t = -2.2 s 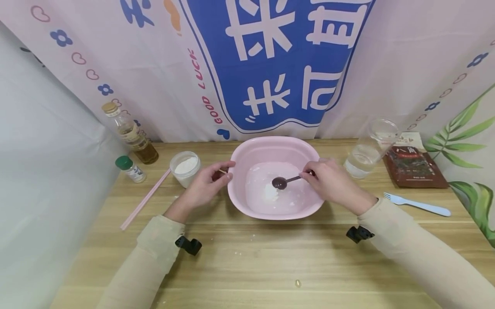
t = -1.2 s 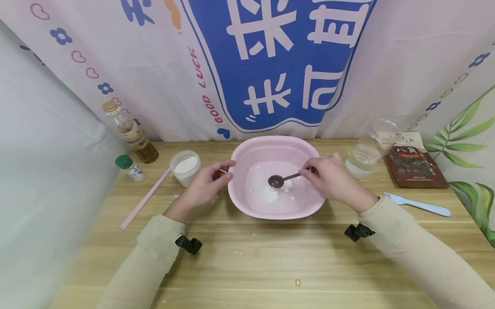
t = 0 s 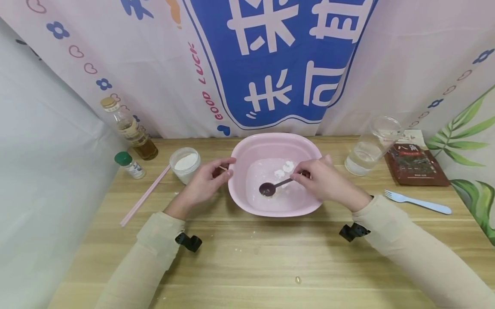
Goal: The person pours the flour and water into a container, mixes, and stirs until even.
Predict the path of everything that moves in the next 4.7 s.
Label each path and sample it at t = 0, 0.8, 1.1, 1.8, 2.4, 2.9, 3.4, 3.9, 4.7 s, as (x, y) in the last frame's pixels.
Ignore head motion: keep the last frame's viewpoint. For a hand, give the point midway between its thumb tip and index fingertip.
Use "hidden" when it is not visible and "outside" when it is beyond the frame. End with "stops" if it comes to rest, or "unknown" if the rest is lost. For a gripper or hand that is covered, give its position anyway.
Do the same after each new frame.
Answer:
dark brown spoon: (278, 185) (286, 177) (280, 190) (285, 172) (282, 190) (284, 178) (287, 177) (286, 189) (278, 190)
right hand: (286, 178) (295, 172) (288, 182) (292, 168) (287, 187) (289, 178) (291, 177) (292, 189) (285, 187)

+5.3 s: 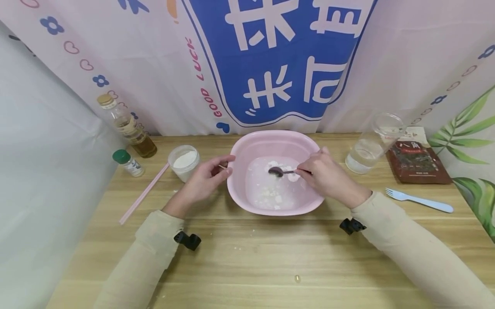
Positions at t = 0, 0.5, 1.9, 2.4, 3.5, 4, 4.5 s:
dark brown spoon: (285, 173) (288, 165) (279, 178) (295, 168) (300, 167) (286, 182) (295, 172)
right hand: (289, 173) (291, 167) (283, 180) (299, 169) (304, 161) (291, 172) (298, 162)

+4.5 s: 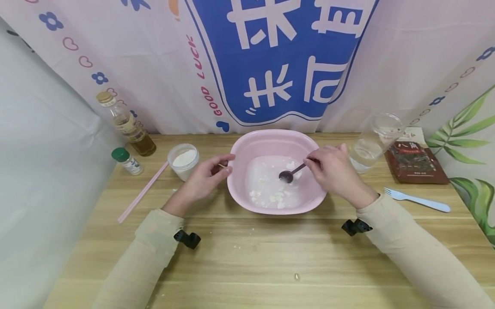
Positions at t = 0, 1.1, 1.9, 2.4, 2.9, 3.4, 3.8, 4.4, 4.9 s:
dark brown spoon: (295, 171) (285, 174) (281, 176) (283, 179) (293, 174) (301, 180) (288, 180) (287, 179) (282, 179)
right hand: (298, 162) (289, 166) (284, 168) (289, 171) (298, 165) (307, 168) (292, 169) (291, 169) (288, 168)

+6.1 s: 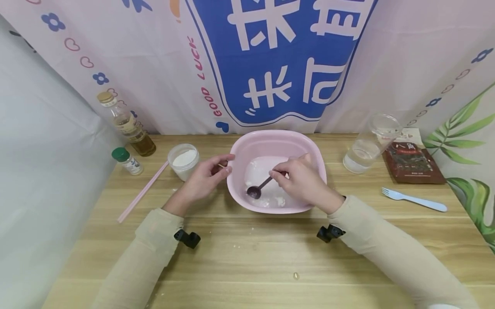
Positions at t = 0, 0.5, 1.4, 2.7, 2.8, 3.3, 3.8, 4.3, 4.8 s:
dark brown spoon: (262, 185) (275, 175) (276, 182) (265, 170) (269, 169) (281, 171) (270, 184) (285, 172) (278, 167)
right hand: (265, 175) (278, 167) (281, 172) (272, 165) (275, 163) (288, 162) (276, 175) (290, 165) (285, 163)

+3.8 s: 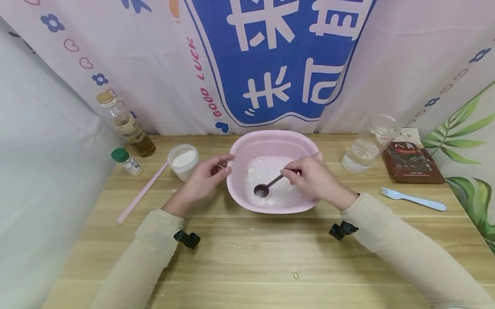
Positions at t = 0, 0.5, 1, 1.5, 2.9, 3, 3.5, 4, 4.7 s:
dark brown spoon: (270, 185) (284, 172) (278, 167) (261, 163) (271, 183) (273, 188) (293, 169) (269, 192) (289, 184)
right hand: (276, 175) (290, 165) (284, 163) (269, 160) (279, 179) (281, 182) (298, 166) (277, 186) (296, 180)

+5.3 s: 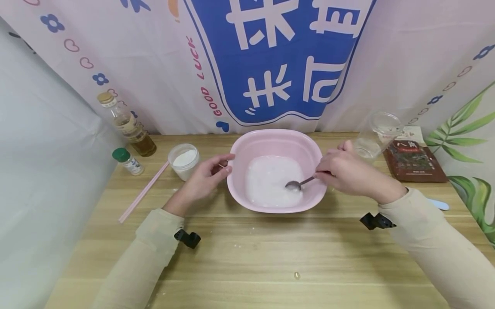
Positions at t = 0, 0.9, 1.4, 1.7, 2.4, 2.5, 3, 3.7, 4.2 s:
dark brown spoon: (302, 183) (285, 161) (272, 162) (263, 174) (301, 183) (307, 175) (300, 192) (305, 169) (283, 191)
right hand: (308, 178) (288, 162) (274, 166) (271, 176) (309, 178) (314, 175) (305, 185) (306, 171) (293, 187)

